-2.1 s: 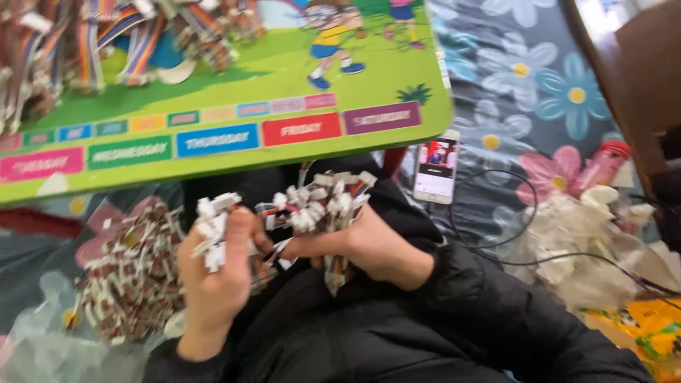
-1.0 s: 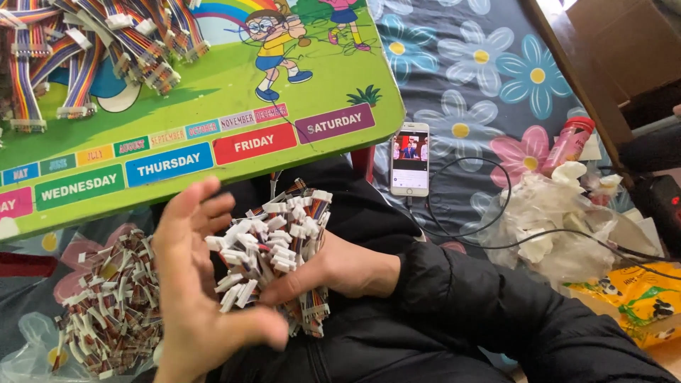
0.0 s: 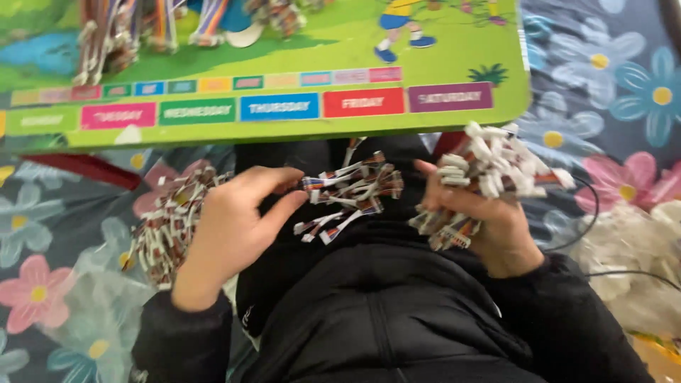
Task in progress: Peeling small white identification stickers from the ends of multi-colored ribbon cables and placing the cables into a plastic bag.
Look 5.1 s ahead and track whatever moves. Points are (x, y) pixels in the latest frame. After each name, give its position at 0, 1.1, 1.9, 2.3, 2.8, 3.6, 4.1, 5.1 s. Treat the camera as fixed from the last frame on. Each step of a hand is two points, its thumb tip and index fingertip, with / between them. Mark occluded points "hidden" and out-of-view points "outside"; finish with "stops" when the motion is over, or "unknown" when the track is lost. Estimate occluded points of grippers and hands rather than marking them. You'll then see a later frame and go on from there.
large bundle of ribbon cables: (484, 179) (457, 184) (448, 187) (456, 181) (451, 183) (445, 189) (445, 182) (460, 175)
small bunch of ribbon cables: (351, 197) (351, 197) (351, 197) (351, 197) (351, 197) (351, 197) (351, 197) (379, 215)
left hand: (302, 197)/(301, 178) (309, 173)/(309, 170) (355, 177)/(347, 174) (333, 170)/(325, 169) (320, 172)/(317, 187) (334, 164)/(332, 165) (370, 206)/(350, 183) (394, 241)/(406, 216)
right hand: (439, 198)/(439, 181) (405, 188)/(409, 195) (406, 191)/(415, 193) (416, 185)/(420, 190) (414, 186)/(416, 191) (395, 200)/(400, 206) (395, 195)/(401, 196) (405, 189)/(421, 170)

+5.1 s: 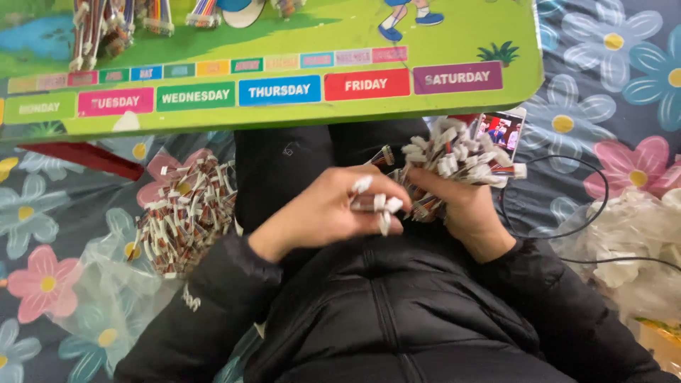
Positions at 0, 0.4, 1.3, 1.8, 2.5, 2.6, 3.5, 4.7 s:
large bundle of ribbon cables: (458, 162) (457, 173) (445, 173) (430, 175) (456, 193) (471, 196) (476, 199) (467, 196)
small bunch of ribbon cables: (378, 202) (372, 213) (351, 188) (362, 184) (383, 202) (386, 203) (395, 162) (331, 150)
left hand: (393, 227)/(404, 203) (404, 204)/(398, 204) (345, 189)/(343, 172) (343, 177)/(366, 159) (364, 213)/(406, 169) (368, 215)/(409, 165) (409, 155)/(388, 170) (328, 89)/(338, 94)
right hand: (403, 177)/(419, 158) (425, 177)/(428, 166) (417, 185)/(415, 175) (389, 192)/(388, 188) (425, 221)/(422, 199) (438, 223)/(435, 204) (440, 216)/(441, 191) (435, 202)/(432, 187)

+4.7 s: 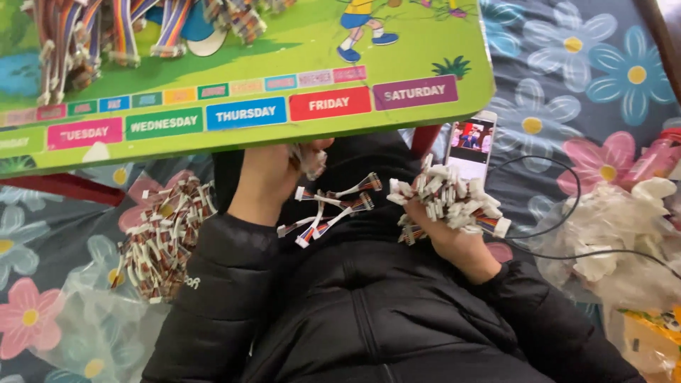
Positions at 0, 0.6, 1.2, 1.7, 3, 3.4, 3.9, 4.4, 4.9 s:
small bunch of ribbon cables: (309, 162) (350, 178) (363, 170) (364, 159) (302, 164) (326, 168) (303, 167) (318, 236) (254, 191)
left hand: (299, 103)/(311, 107) (363, 189)/(347, 201) (375, 179)/(355, 185) (377, 161)/(356, 166) (304, 178)/(295, 180) (317, 168)/(307, 174) (317, 154)/(307, 145) (297, 222)/(330, 225) (294, 207)/(297, 196)
right hand: (416, 207)/(412, 193) (391, 202)/(406, 183) (394, 202)/(413, 186) (398, 202)/(415, 187) (397, 199)/(413, 178) (397, 201)/(415, 187) (397, 203)/(416, 184) (392, 203)/(411, 184) (394, 205)/(411, 187)

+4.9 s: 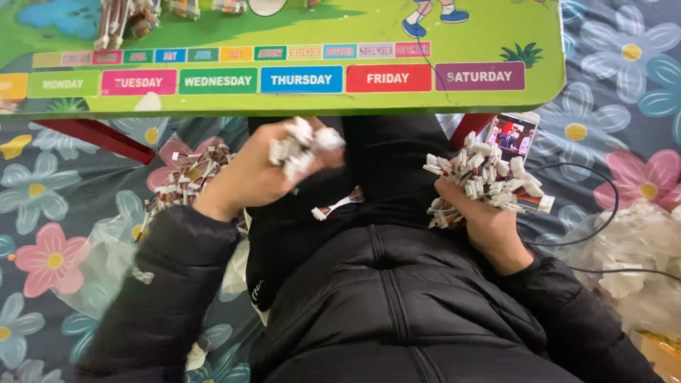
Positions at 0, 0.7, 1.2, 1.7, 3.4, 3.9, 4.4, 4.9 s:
large bundle of ribbon cables: (482, 179) (483, 180) (436, 170) (423, 179) hidden hidden hidden outside
small bunch of ribbon cables: (301, 147) (338, 179) (386, 157) hidden hidden hidden hidden hidden
clear plastic zip bag: (117, 255) (117, 255) (117, 255) (117, 255) (117, 255) outside (263, 239) (328, 194)
green cartoon lap table with red legs: (261, 13) (261, 13) (261, 13) (261, 13) (261, 13) (261, 13) (261, 13) outside
left hand: (336, 169)/(340, 158) (343, 194)/(347, 187) (437, 187)/(417, 124) (441, 202)/(421, 110) (214, 294)/(193, 277) (122, 275)/(118, 279) (218, 277)/(224, 268) (256, 19)/outside
right hand: (428, 188)/(448, 172) (438, 184)/(448, 177) (397, 184)/(401, 164) (396, 222)/(386, 182) unknown

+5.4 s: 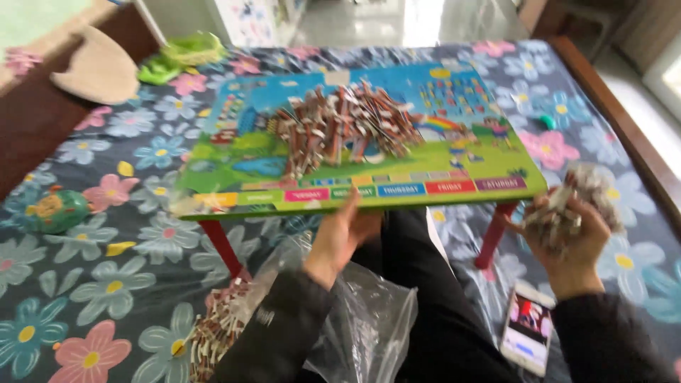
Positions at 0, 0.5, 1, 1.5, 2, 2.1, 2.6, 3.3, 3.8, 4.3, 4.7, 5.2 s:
large bundle of ribbon cables: (569, 211) (488, 339) (489, 356) (444, 332) (437, 334) (438, 332) (430, 333) (433, 334) (472, 324) (442, 328) (434, 321) (416, 319)
clear plastic zip bag: (346, 314) (316, 310) (324, 308) (293, 297) (297, 298) (297, 299) (292, 297) (303, 305) (342, 278) (336, 268) (362, 266) (356, 287)
green cartoon lap table with red legs: (356, 130) (386, 170) stops
left hand: (361, 205)/(371, 200) outside/(382, 357) (386, 371)/(376, 367) (391, 367)/(372, 355) (391, 370)/(372, 360) (397, 367)/(373, 360) (395, 355)/(376, 356) (390, 343)/(382, 348) (408, 296)/(409, 296) (391, 285)/(393, 293) (412, 305)/(411, 293) (472, 372)/(489, 363)
right hand: (576, 205)/(558, 190) (496, 343)/(459, 323) (493, 349)/(457, 332) (445, 331)/(419, 327) (433, 332)/(414, 333) (434, 329)/(415, 332) (427, 328)/(410, 327) (431, 331)/(410, 330) (464, 333)/(440, 319) (425, 351)/(423, 313) (421, 347)/(433, 306) (415, 345)/(424, 296)

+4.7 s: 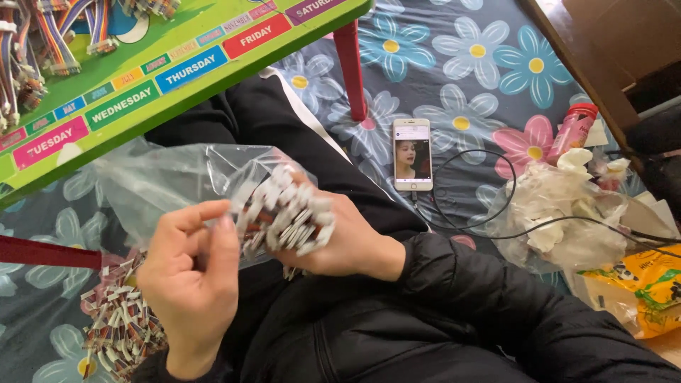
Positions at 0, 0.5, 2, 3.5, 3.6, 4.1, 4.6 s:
large bundle of ribbon cables: (282, 216) (276, 219) (301, 161) (263, 190) (264, 194) (234, 198) (236, 189)
clear plastic zip bag: (197, 191) (194, 224) (286, 145) (312, 209) (314, 214) (313, 214) (291, 203)
left hand: (234, 223)/(225, 209) (331, 254)/(341, 237) (285, 212)/(288, 208) (312, 265)/(312, 250) (236, 209)/(230, 201) (204, 177)/(218, 178) (238, 232)/(200, 165)
right hand: (281, 253)/(272, 201) (288, 244)/(272, 189) (302, 128)/(286, 127) (275, 170)/(262, 149) (265, 183)/(248, 156) (257, 189)/(232, 141) (241, 186)/(220, 147)

